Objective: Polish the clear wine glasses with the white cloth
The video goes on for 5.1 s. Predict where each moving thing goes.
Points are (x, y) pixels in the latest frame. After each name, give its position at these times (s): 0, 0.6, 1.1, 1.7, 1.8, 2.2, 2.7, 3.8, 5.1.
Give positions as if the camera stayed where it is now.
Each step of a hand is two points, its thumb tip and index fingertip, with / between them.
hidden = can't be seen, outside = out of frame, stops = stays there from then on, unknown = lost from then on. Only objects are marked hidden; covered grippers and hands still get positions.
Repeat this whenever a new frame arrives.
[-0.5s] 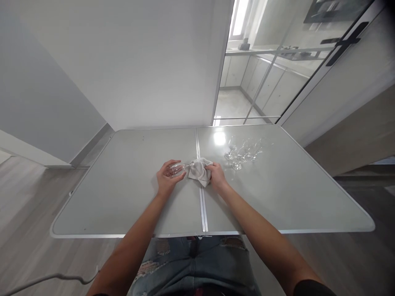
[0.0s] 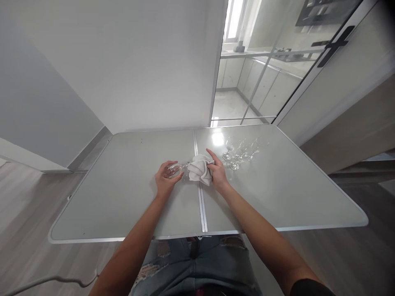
white cloth: (200, 169) (207, 203) (231, 197) (250, 179) (249, 178) (251, 180) (195, 187) (191, 193) (201, 192)
clear wine glass: (175, 170) (185, 175) (243, 167) (254, 157) (254, 156) (249, 159) stops
left hand: (184, 173)/(175, 163) (189, 180)/(183, 167) (187, 175)/(184, 176) (191, 179)/(183, 185) (191, 179)/(183, 185) (191, 178)/(183, 186) (189, 178)/(191, 178) (187, 194)/(190, 193) (174, 194)/(178, 193)
right hand: (208, 166)/(204, 159) (195, 182)/(195, 172) (233, 177)/(229, 178) (251, 163)/(251, 166) (249, 162)/(249, 166) (253, 168)/(258, 166) (201, 179)/(201, 170) (194, 192)/(192, 194) (226, 205)/(220, 206)

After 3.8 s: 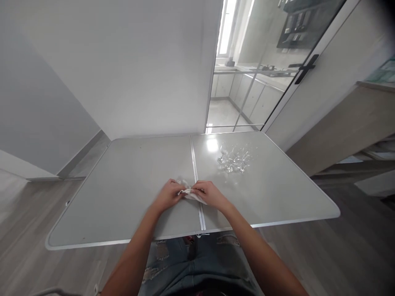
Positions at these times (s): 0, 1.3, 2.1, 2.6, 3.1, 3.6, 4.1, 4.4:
white cloth: (190, 193) (200, 191) (202, 213) (207, 197) (212, 198) (230, 199) (251, 185) (247, 182)
left hand: (186, 195)/(189, 194) (175, 194)/(179, 192) (186, 199)/(190, 195) (206, 189)/(203, 191) (213, 195)/(211, 186) (219, 184)/(219, 178) (239, 170)/(232, 165) (235, 168)/(234, 168)
right hand: (194, 192)/(191, 194) (223, 202)/(217, 203) (225, 205)/(221, 200) (229, 179)/(228, 177) (219, 201)/(218, 188) (235, 196)/(233, 191) (243, 168)/(248, 166) (245, 168)/(245, 167)

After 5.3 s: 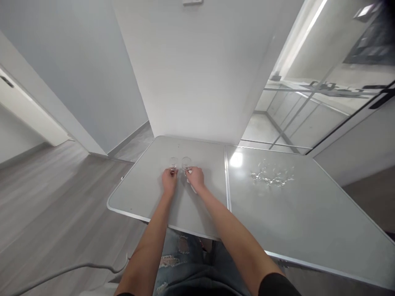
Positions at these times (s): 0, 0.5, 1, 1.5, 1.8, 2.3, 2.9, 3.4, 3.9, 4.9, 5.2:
white cloth: (191, 181) (258, 211) (269, 194) (267, 196) (243, 202) (191, 193) (281, 197) (242, 192) (205, 187) (255, 175) (249, 174)
clear wine glass: (258, 171) (258, 171) (260, 172) (255, 170) (200, 178) (169, 180) stops
clear wine glass: (272, 175) (272, 175) (276, 175) (274, 178) (242, 179) (185, 175) stops
clear wine glass: (286, 176) (286, 176) (286, 176) (286, 176) (286, 176) (286, 176) (289, 179) (247, 174) (202, 169) (200, 170) (208, 168)
left hand: (177, 170)/(177, 169) (194, 180)/(185, 174) (261, 180)/(256, 171) (258, 179)/(258, 178) (203, 187)/(204, 185) (173, 185)/(174, 183) (187, 197)/(181, 204) (193, 202)/(188, 207) (192, 202)/(188, 207) (211, 184)/(201, 175) (214, 172)/(211, 169)
right hand: (187, 170)/(186, 169) (258, 193)/(256, 193) (271, 177)/(275, 179) (274, 180)/(275, 180) (239, 181)/(239, 182) (185, 180)/(185, 180) (280, 184)/(293, 186) (241, 175)/(240, 176) (200, 177)/(201, 174) (264, 175)/(264, 173) (259, 174)/(256, 173)

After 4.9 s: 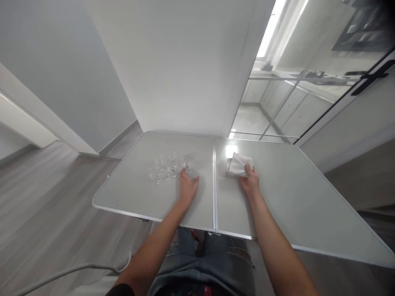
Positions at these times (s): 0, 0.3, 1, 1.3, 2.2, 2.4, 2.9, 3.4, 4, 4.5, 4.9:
white cloth: (239, 165) (232, 164) (219, 177) (218, 179) (222, 181) (220, 181) (220, 181) (221, 180) (229, 179) (224, 175) (220, 173)
clear wine glass: (187, 164) (195, 162) (212, 178) (211, 180) (216, 181) (214, 182) (215, 181) (215, 180) (218, 180) (216, 181) (215, 178)
left hand: (196, 177)/(187, 169) (199, 165)/(197, 162) (210, 181)/(209, 175) (210, 183)/(210, 179) (211, 185)/(213, 182) (212, 184)/(212, 180) (214, 185)/(214, 179) (214, 186)/(214, 184) (213, 182)/(213, 179) (214, 187)/(213, 187) (213, 183)/(211, 184)
right hand: (247, 165)/(247, 163) (240, 164)/(239, 163) (226, 181)/(227, 178) (229, 188)/(227, 187) (232, 191)/(234, 192) (230, 188)/(231, 183) (230, 188)/(231, 185) (231, 186)/(232, 191) (238, 181)/(241, 176) unknown

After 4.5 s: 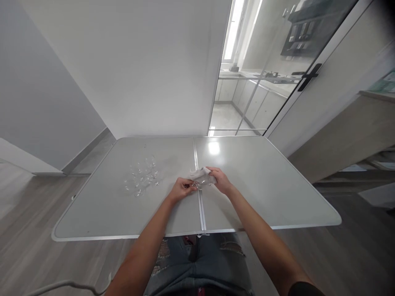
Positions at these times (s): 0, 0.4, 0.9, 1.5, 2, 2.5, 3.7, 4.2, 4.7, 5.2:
white cloth: (206, 175) (201, 173) (191, 171) (198, 172) (191, 164) (195, 168) (195, 166) (186, 175) (192, 183) (196, 175)
clear wine glass: (200, 181) (199, 178) (189, 176) (198, 175) (188, 171) (195, 174) (194, 173) (186, 168) (190, 178) (200, 176)
left hand: (198, 188)/(197, 188) (196, 185)/(195, 186) (190, 180)/(185, 186) (195, 181)/(195, 180) (187, 176)/(186, 182) (193, 180)/(192, 177) (192, 180)/(193, 178) (187, 175)/(188, 180) (191, 183)/(190, 187) (195, 183)/(197, 181)

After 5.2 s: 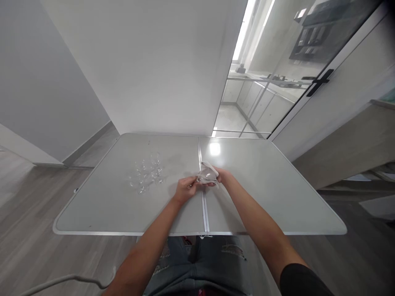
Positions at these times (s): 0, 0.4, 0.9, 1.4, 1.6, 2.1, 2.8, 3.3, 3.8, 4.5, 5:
white cloth: (200, 175) (203, 169) (195, 175) (199, 178) (199, 184) (197, 175) (199, 182) (196, 182) (193, 175) (197, 180) (196, 179)
clear wine glass: (204, 177) (196, 168) (190, 168) (192, 167) (191, 169) stops
left hand: (199, 183)/(201, 181) (193, 174)/(195, 179) (192, 173)/(191, 172) (192, 173)/(191, 172) (189, 173)/(190, 164) (189, 172)/(185, 163) (187, 172)/(188, 162) (188, 172)/(188, 162) (187, 170)/(186, 161) (188, 173)/(187, 161) (188, 173)/(187, 161)

